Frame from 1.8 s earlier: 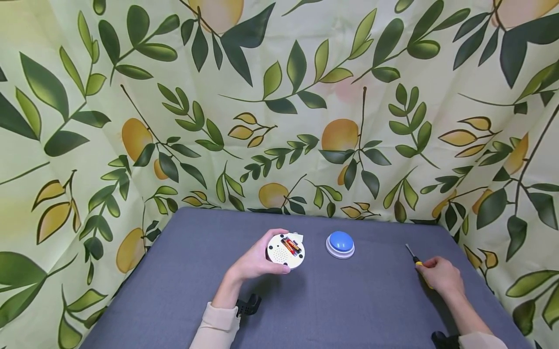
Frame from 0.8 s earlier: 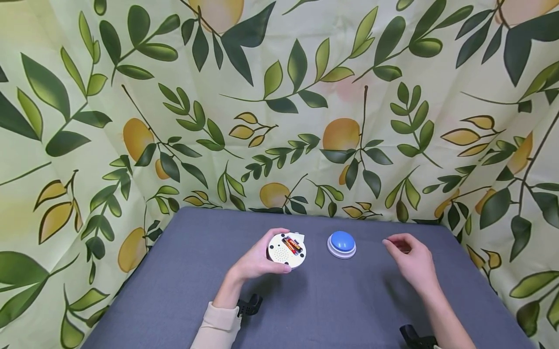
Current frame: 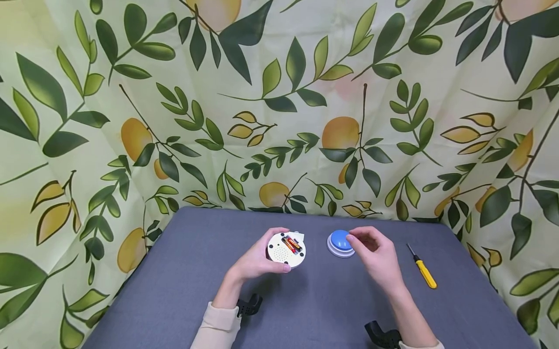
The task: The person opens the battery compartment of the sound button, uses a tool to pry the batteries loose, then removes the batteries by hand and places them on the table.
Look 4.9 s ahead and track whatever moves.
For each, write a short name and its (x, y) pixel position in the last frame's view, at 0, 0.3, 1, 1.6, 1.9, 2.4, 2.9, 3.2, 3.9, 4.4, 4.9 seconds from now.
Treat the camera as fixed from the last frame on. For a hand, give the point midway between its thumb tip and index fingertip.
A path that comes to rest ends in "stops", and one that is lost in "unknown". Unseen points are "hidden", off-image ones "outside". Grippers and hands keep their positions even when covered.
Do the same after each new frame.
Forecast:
white round sound button with dark top: (286, 250) (287, 251) (287, 251) (288, 253) (287, 252) (286, 251) (285, 250) (282, 249) (277, 246) stops
red and black battery: (293, 243) (294, 244) (295, 245) (295, 246) (294, 245) (294, 244) (296, 239) (304, 234) (300, 232) (300, 241) (299, 242)
red and black battery: (290, 246) (291, 247) (291, 247) (292, 249) (290, 248) (289, 247) (287, 246) (286, 245) (280, 241) stops
left hand: (291, 251) (291, 251) (292, 253) (293, 254) (291, 253) (291, 252) (290, 251) (288, 249) (281, 245) stops
right hand: (353, 239) (337, 243) (312, 251) (304, 253) (302, 251) (300, 249) (305, 240) (313, 236) (309, 235) (306, 242) (304, 243)

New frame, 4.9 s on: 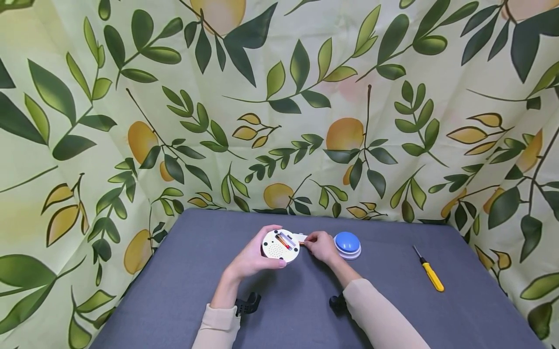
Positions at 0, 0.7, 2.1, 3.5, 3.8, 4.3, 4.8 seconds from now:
red and black battery: (284, 242) (284, 243) (287, 244) (292, 242) (294, 243) (300, 240) (303, 237)
right hand: (308, 245) (310, 232) (283, 237) (300, 239) (303, 243) (309, 243) (312, 240)

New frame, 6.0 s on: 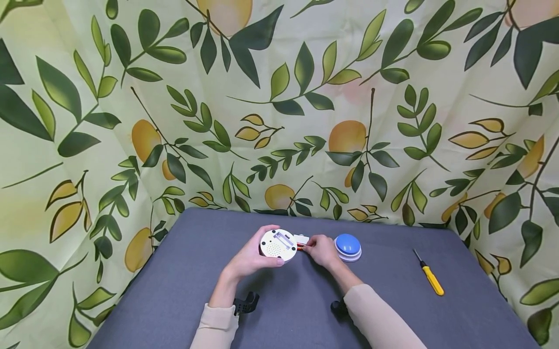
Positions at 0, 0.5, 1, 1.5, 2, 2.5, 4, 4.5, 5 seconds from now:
white round sound button with dark top: (278, 246) (278, 246) (279, 246) (280, 244) (280, 241) (283, 237) (263, 244) stops
left hand: (283, 246) (283, 246) (284, 246) (285, 244) (283, 239) (280, 238) (259, 248) (256, 248) (270, 239)
right hand: (308, 251) (310, 249) (314, 244) (302, 253) (293, 252) (292, 244) (274, 249) (289, 245) (313, 245)

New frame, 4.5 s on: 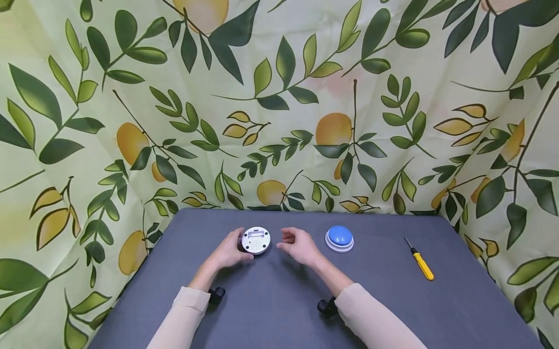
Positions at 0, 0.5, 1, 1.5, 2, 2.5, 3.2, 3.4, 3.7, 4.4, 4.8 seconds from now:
blue-topped round sound button: (340, 238) (340, 238) (340, 238) (340, 238) (340, 238) (339, 238) (340, 241) (340, 242) (338, 240) (327, 241) (317, 245)
left hand: (249, 245) (261, 235) (288, 234) (313, 232) (325, 231) (336, 237) (339, 241) (338, 242) (336, 242) (324, 243) (314, 248)
right hand: (281, 240) (304, 239) (330, 237) (347, 231) (351, 231) (349, 238) (351, 241) (351, 241) (349, 240) (336, 241) (326, 245)

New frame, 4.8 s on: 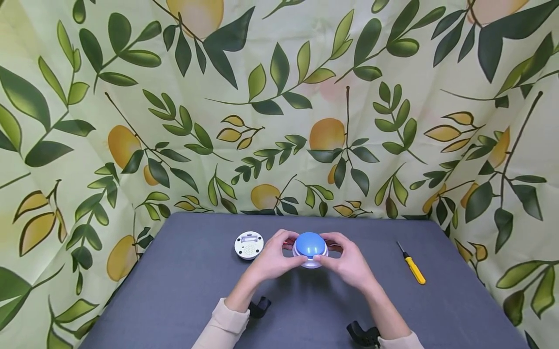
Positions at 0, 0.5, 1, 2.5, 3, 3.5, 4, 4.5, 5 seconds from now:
left hand: (307, 252) (299, 259) (302, 255) (297, 245) (300, 249) (307, 250) stops

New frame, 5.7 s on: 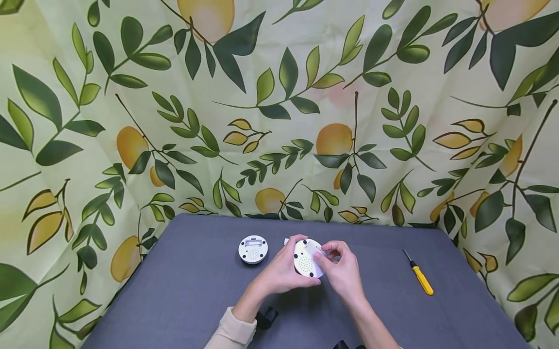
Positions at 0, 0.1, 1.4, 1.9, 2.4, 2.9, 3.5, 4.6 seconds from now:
blue-topped round sound button: (309, 258) (309, 258) (300, 255) (297, 257) (291, 254) (282, 248) (281, 248) (287, 252)
white plastic battery cover: (316, 254) (314, 253) (311, 248) (316, 245) (326, 236) (333, 235) (332, 243) (336, 244)
left hand: (316, 261) (315, 260) (307, 258) (304, 259) (297, 256) (287, 249) (287, 248) (293, 253)
right hand: (321, 255) (321, 255) (317, 250) (322, 246) (333, 236) (338, 234) (338, 243) (347, 243)

